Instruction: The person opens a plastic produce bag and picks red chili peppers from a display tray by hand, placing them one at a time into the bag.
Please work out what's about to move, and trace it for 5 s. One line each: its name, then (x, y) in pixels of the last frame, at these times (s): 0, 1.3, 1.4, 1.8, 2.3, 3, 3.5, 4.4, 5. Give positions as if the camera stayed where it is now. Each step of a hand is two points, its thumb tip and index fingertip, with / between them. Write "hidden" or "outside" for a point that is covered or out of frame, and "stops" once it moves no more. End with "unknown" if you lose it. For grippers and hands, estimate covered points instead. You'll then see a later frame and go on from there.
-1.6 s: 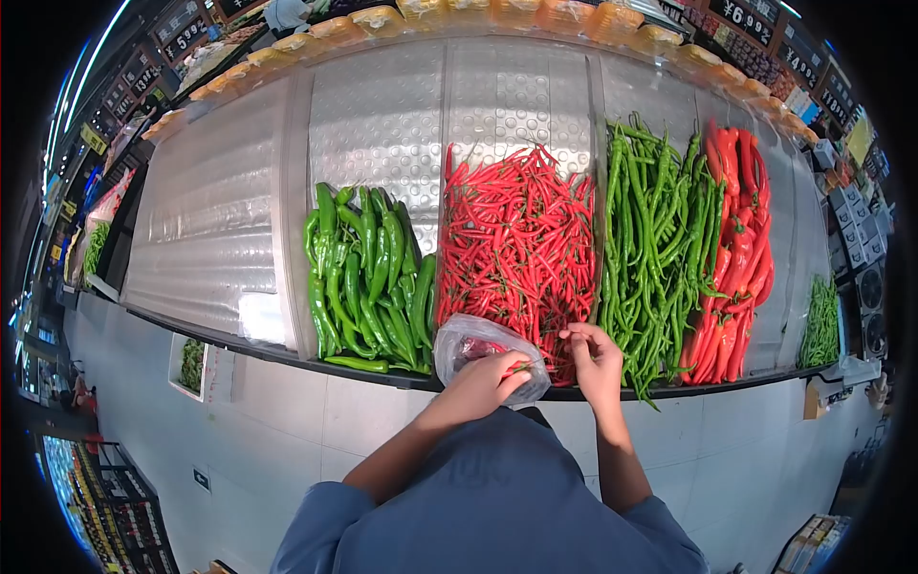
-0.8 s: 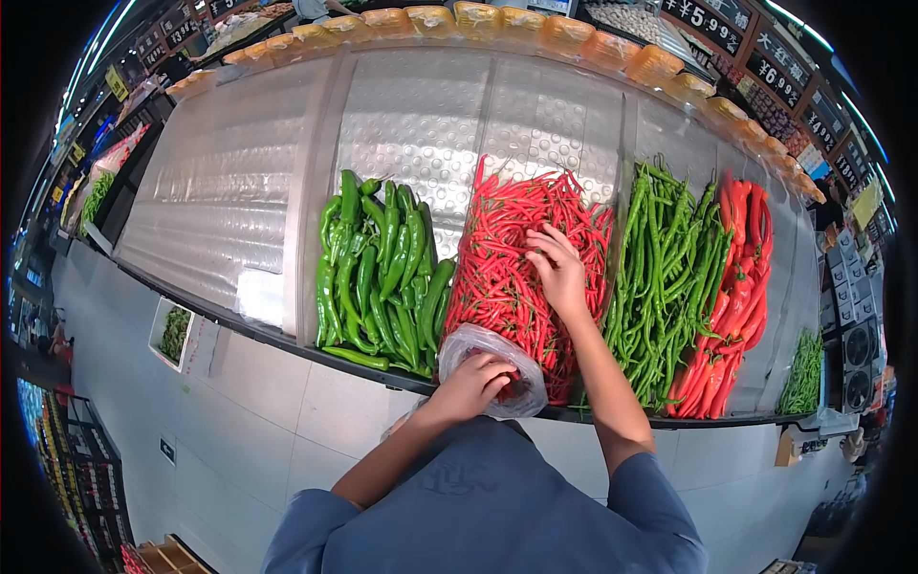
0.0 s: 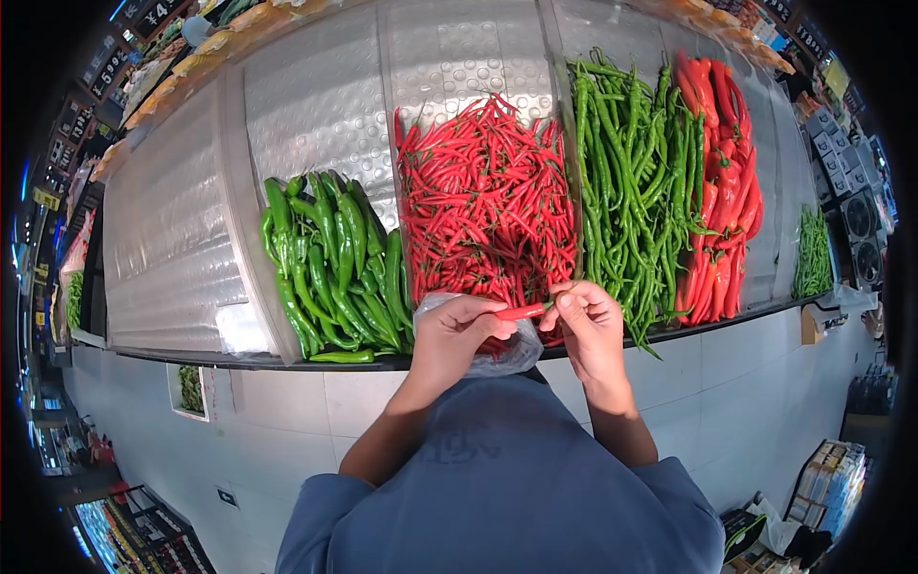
bunch of red chili peppers: (519, 311) (429, 299) (423, 298) (473, 311) (453, 305) (479, 306) hidden hidden (464, 273)
red chili pepper: hidden (451, 202) (468, 195) (508, 260) (530, 277) (528, 307) (540, 311) (541, 328) (561, 316)
left hand: (496, 318)/(502, 304) (423, 289)/(432, 280) (419, 269)/(426, 258) (466, 271)/(487, 267) (483, 293)/(480, 286) (508, 299)/(503, 274) (448, 229)/(445, 214) (420, 204)/(427, 189) (477, 256)/(491, 260)
right hand: (561, 297)/(552, 291) (455, 209)/(459, 204) (471, 197)/(471, 202) (532, 243)/(519, 245) (541, 278)/(524, 271) (515, 321)/(502, 322) (530, 315)/(517, 310) (528, 338)/(518, 331) (548, 322)/(536, 316)

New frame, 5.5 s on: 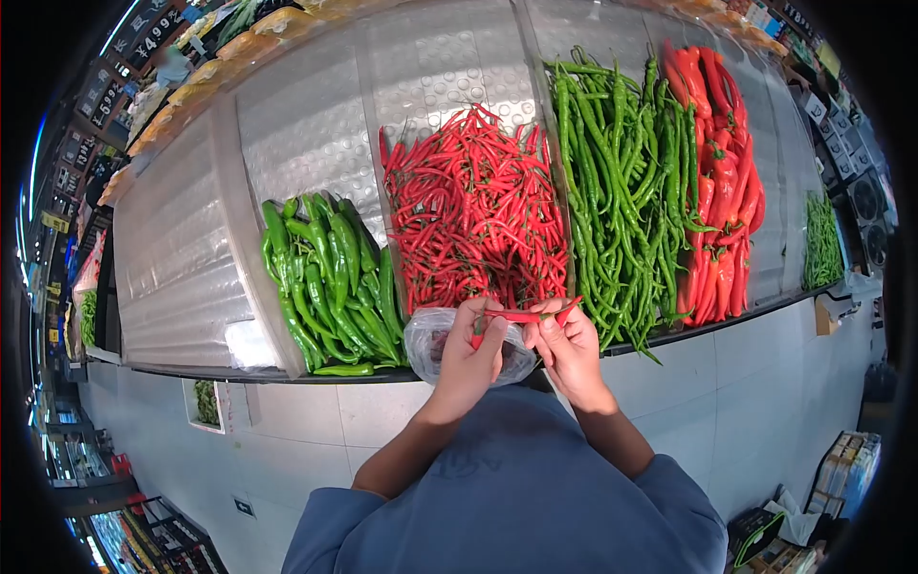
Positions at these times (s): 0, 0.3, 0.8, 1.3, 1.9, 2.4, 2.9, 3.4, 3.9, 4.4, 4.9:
bunch of red chili peppers: (478, 337) (479, 342) (500, 354) (481, 330) (439, 325) (435, 330) (436, 333) (444, 300) (460, 304) (406, 300) (394, 314)
red chili pepper: (567, 310) (565, 306) (545, 324) (522, 323) (497, 322) hidden hidden hidden hidden hidden hidden
red chili pepper: (514, 314) (524, 316) (516, 337) hidden hidden hidden hidden hidden hidden hidden hidden
red chili pepper: hidden hidden hidden hidden hidden hidden hidden (492, 263) (502, 285) (450, 293) (425, 324)
left hand: (500, 318)/(500, 309) (504, 327)/(505, 319) (519, 348)/(517, 343) (499, 321)/(505, 321) (452, 308)/(454, 292) (446, 321)/(458, 319) (455, 325)/(465, 318) (455, 284)/(466, 268) (483, 296)/(481, 286) (419, 283)/(435, 284) (402, 305)/(414, 295)
right hand: (547, 318)/(532, 300) (549, 311)/(529, 298) (526, 322)/(511, 324) (541, 318)/(525, 333) (518, 329)/(514, 313) (460, 223)/(446, 209) (459, 224)/(447, 214) (518, 249)/(508, 241) (529, 280)/(517, 275) (508, 301)/(493, 299) (441, 325)/(430, 339)

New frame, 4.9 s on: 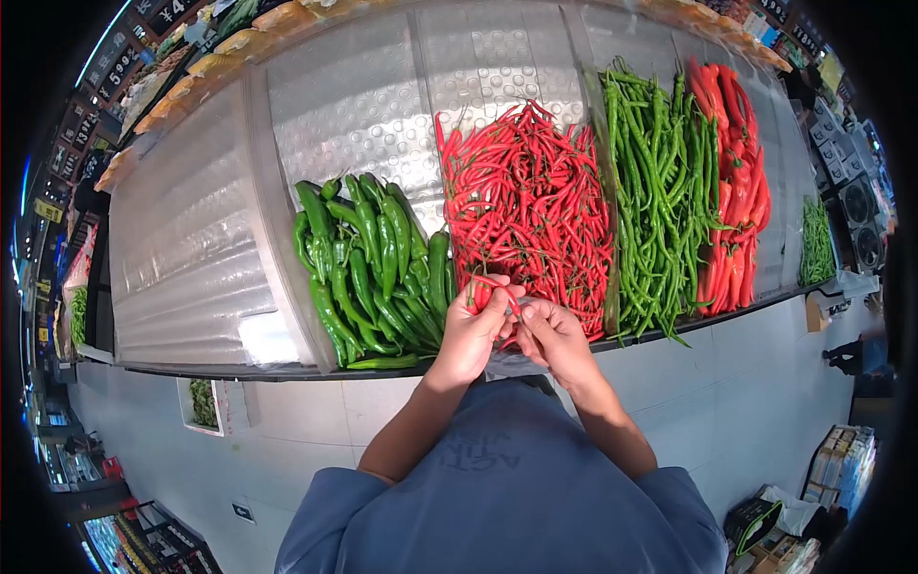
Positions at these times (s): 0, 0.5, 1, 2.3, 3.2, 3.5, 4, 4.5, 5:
bunch of red chili peppers: (480, 296) (474, 322) (443, 320) (433, 305) (454, 230) (451, 287) (385, 309) (397, 307) (425, 295)
red chili pepper: (514, 306) (519, 326) (470, 331) hidden hidden hidden hidden hidden hidden
red chili pepper: hidden hidden hidden hidden (523, 242) (469, 292) hidden hidden hidden
red chili pepper: hidden hidden hidden hidden hidden hidden hidden (482, 245) (461, 278)
left hand: (493, 286)/(500, 277) (488, 325)/(487, 325) (461, 325)/(454, 323) (446, 298)/(453, 298) (476, 226)/(478, 221) (450, 261)/(461, 266) (379, 281)/(386, 279) (408, 289)/(422, 279) (440, 275)/(451, 272)
right hand: (530, 306)/(516, 321) (568, 295)/(538, 278) (494, 321)/(473, 304) (495, 224)/(489, 209) (529, 251)/(516, 262) (486, 281)/(482, 288) (494, 238)/(485, 226) (489, 240)/(482, 246) (473, 288)/(469, 281)

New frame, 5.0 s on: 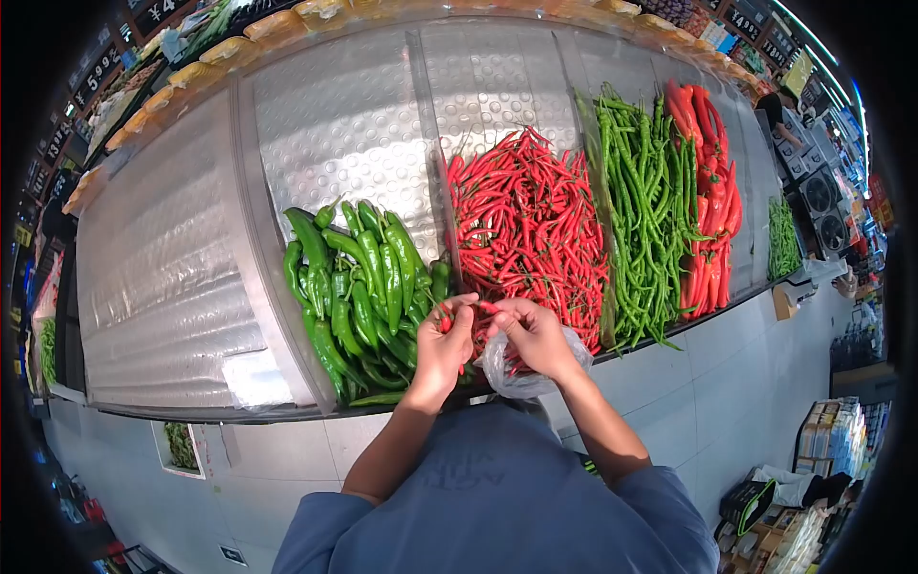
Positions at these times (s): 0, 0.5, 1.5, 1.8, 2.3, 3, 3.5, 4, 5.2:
bunch of red chili peppers: (450, 327) (456, 343) (457, 349) (453, 347) (474, 316) (461, 337) (450, 356) (470, 335) (465, 365)
red chili pepper: hidden hidden (509, 201) (535, 226) (499, 315) hidden hidden hidden hidden
red chili pepper: hidden hidden hidden hidden hidden (490, 229) (505, 220) (494, 319) hidden
left hand: (466, 306)/(474, 301) (471, 323)/(478, 320) (473, 331)/(478, 324) (475, 326)/(480, 317) (499, 296)/(505, 291) (472, 311)/(475, 307) (448, 315)/(454, 311) (475, 299)/(487, 312) (474, 327)/(483, 326)
right hand: (499, 316)/(492, 310) (509, 234)/(497, 212) (521, 221)/(513, 204) (546, 238)/(548, 227) (509, 318)/(502, 309) (498, 239)/(499, 223) (521, 225)/(524, 223) (511, 322)/(506, 326) (571, 229)/(581, 219)

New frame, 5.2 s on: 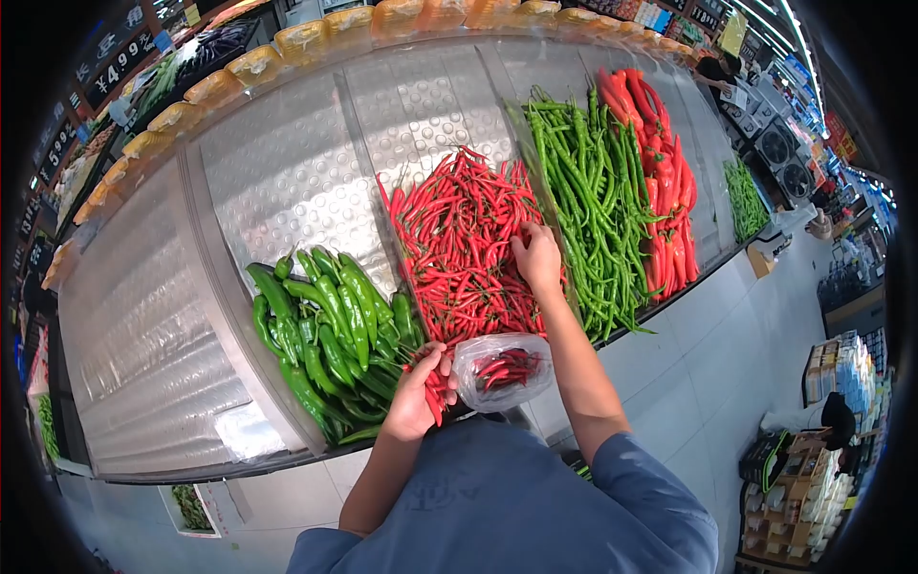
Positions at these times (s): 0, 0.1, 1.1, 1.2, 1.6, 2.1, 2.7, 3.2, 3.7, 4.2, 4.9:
bunch of red chili peppers: (432, 389) (435, 389) (444, 356) (452, 360) (438, 367) (433, 379) (450, 343) (433, 370) (431, 385) (440, 380) (449, 339)
red chili pepper: hidden hidden hidden hidden hidden (533, 232) (482, 324) hidden hidden hidden hidden
red chili pepper: hidden hidden hidden hidden hidden hidden hidden hidden (534, 230) (542, 253) (518, 337)
left hand: (433, 352)/(443, 349) (435, 353)/(443, 349) (451, 314)/(464, 324) (451, 316)/(463, 331) (424, 324)/(438, 332) (433, 345)/(441, 340) (468, 319)/(477, 312) (431, 327)/(439, 338) (432, 345)/(437, 344) (447, 347)/(447, 342) (476, 334)/(471, 313)
right hand: (519, 238)/(527, 227) (519, 235)/(525, 226) (499, 337)/(487, 340) (488, 343)/(477, 344) (521, 244)/(526, 234) (535, 228)/(531, 229) (494, 317)/(488, 330) (530, 254)/(532, 243) (527, 224)/(536, 226) (549, 224)/(536, 222) (514, 297)/(494, 298)

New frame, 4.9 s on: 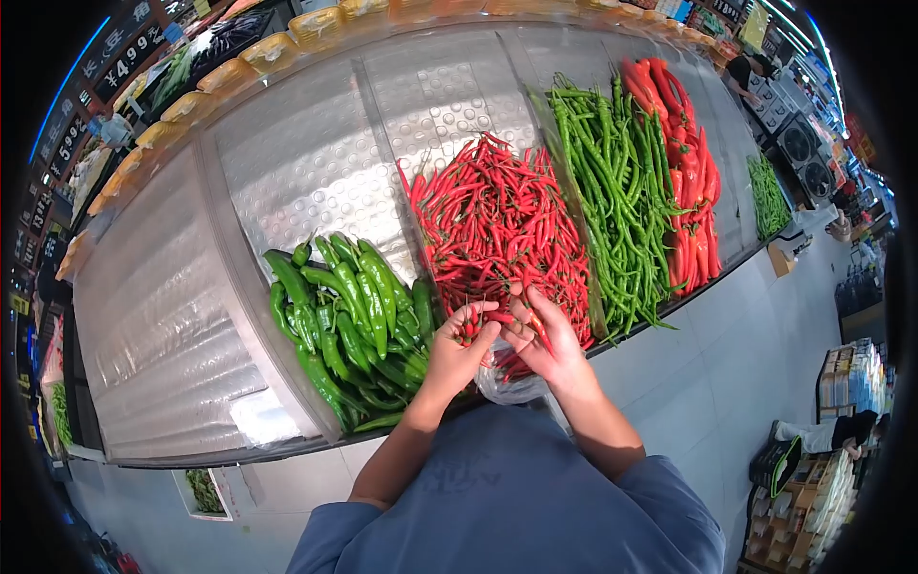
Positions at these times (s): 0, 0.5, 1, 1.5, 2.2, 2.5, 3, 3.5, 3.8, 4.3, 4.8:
bunch of red chili peppers: (469, 330) (469, 353) (493, 360) (534, 350) (531, 355) (521, 369) (515, 393) (518, 388) (522, 355) (552, 351) (536, 345)
red chili pepper: (539, 330) (554, 310) (549, 318) (544, 325) hidden hidden hidden hidden hidden hidden hidden
few long red chili peppers: hidden hidden hidden hidden hidden hidden hidden (555, 174) (569, 242) (571, 308) (593, 295)
left hand: (497, 326)/(493, 303) (495, 348)/(492, 348) (494, 324)/(499, 317) (526, 306)/(532, 298) (524, 316)/(527, 308) (499, 331)/(514, 318) (507, 357)/(508, 350) (507, 350)/(509, 344) (513, 312)/(518, 310) (569, 316)/(572, 306) (532, 306)/(531, 293)
right hand: (536, 289)/(516, 288) (559, 287)/(539, 286) (557, 234)/(558, 217) (554, 320)/(538, 316) (557, 346)/(554, 355) (570, 207)/(566, 198) (546, 180)/(535, 163) (573, 168)/(573, 161) (592, 232)/(581, 226) (587, 297)/(580, 287) (605, 286)/(597, 280)

